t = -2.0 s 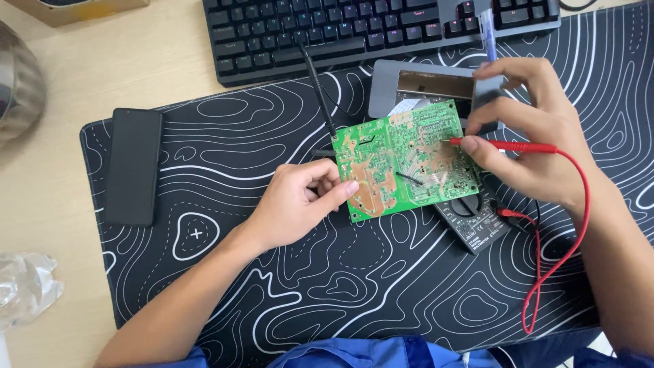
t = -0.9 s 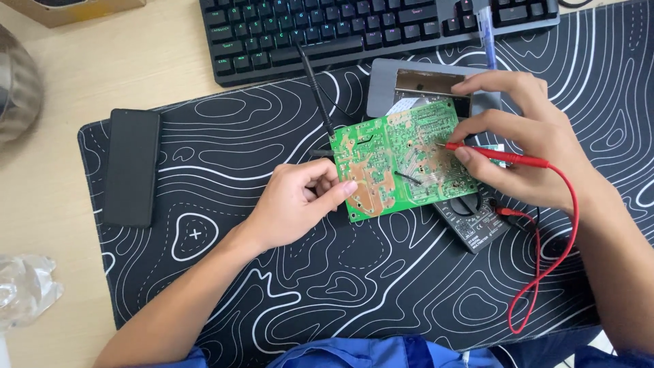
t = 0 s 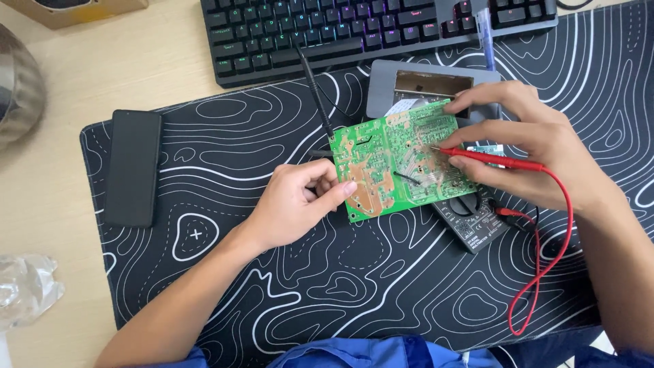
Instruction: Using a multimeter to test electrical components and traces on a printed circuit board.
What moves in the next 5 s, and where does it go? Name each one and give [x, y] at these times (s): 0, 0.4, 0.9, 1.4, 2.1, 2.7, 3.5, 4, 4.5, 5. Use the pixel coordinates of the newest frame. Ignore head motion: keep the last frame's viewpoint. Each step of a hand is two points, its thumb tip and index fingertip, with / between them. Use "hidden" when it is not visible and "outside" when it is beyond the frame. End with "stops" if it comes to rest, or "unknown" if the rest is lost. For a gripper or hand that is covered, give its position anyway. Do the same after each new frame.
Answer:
red multimeter probe: [492, 158] [492, 161] [499, 150] [492, 145] [491, 141] [497, 137] [504, 134] [513, 139] [506, 142] [504, 149]
right hand: [455, 163]/[446, 147] [456, 165]/[444, 152] [461, 157]/[448, 142] [450, 150]/[445, 136] [449, 143]/[447, 135] [455, 138]/[453, 136] [462, 132]/[459, 134] [470, 130]/[474, 144] [461, 138]/[461, 140] [459, 148]/[461, 151]

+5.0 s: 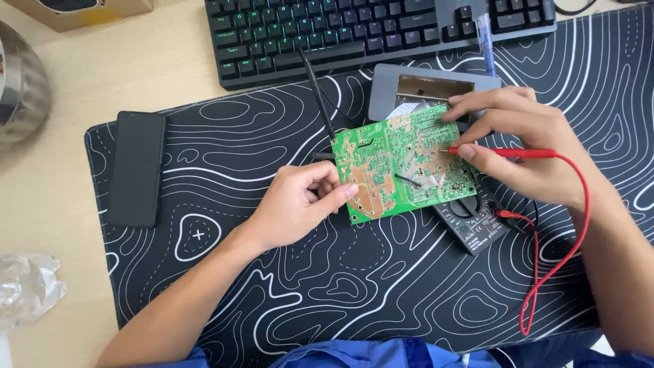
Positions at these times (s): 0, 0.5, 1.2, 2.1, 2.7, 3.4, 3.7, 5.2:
red multimeter probe: [504, 152] [489, 153] [488, 152] [480, 148] [485, 145] [492, 144] stops
black multimeter probe: [319, 96] [318, 97] [319, 99] [317, 96] [319, 99] [321, 98] [353, 96] [329, 95]
left hand: [353, 190]/[331, 206] [354, 190]/[331, 206] [353, 191]/[329, 206] [353, 191]/[329, 206] [352, 191]/[328, 206] [359, 174]/[356, 175] [347, 164]/[346, 163] [341, 162]/[338, 159]
right hand: [460, 151]/[462, 154] [449, 155]/[444, 146] [446, 154]/[444, 141] [437, 139]/[439, 133] [440, 140]/[443, 136] [447, 138]/[450, 137] [446, 136]/[449, 135] [451, 130]/[456, 139]

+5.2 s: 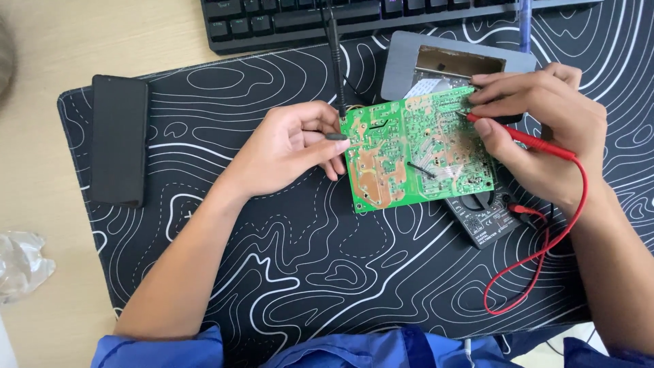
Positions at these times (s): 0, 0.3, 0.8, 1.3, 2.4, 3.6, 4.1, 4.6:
left hand: [347, 146]/[344, 142] [352, 141]/[343, 143] [363, 149]/[341, 149] [369, 143]/[325, 116] [357, 129]/[356, 126] [361, 133]/[334, 152] [363, 137]/[347, 146] [365, 141]/[359, 138]

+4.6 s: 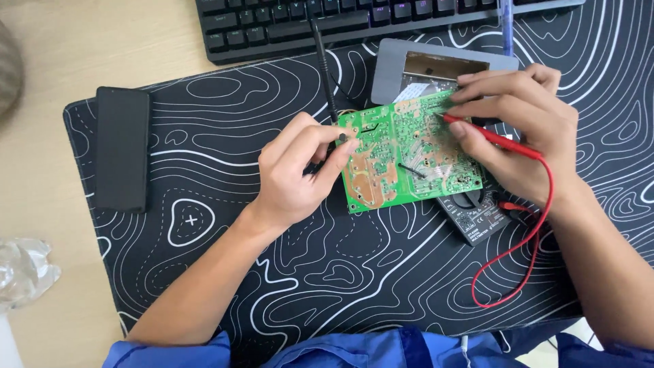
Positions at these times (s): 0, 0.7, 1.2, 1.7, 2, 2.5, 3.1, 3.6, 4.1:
red multimeter probe: [494, 138] [503, 131] [516, 127] [522, 126] [519, 129] [508, 129] stops
left hand: [350, 141]/[345, 139] [347, 139]/[342, 138] [354, 139]/[325, 156] [358, 139]/[336, 131] [355, 137]/[326, 140] [353, 140]/[331, 139] [352, 137]/[325, 144] [355, 141]/[331, 142] [353, 144]/[329, 130]
right hand: [448, 122]/[453, 122] [459, 111]/[464, 111] [471, 107]/[479, 112] [475, 105]/[477, 109] [475, 107]/[476, 113] [463, 112]/[466, 109] stops

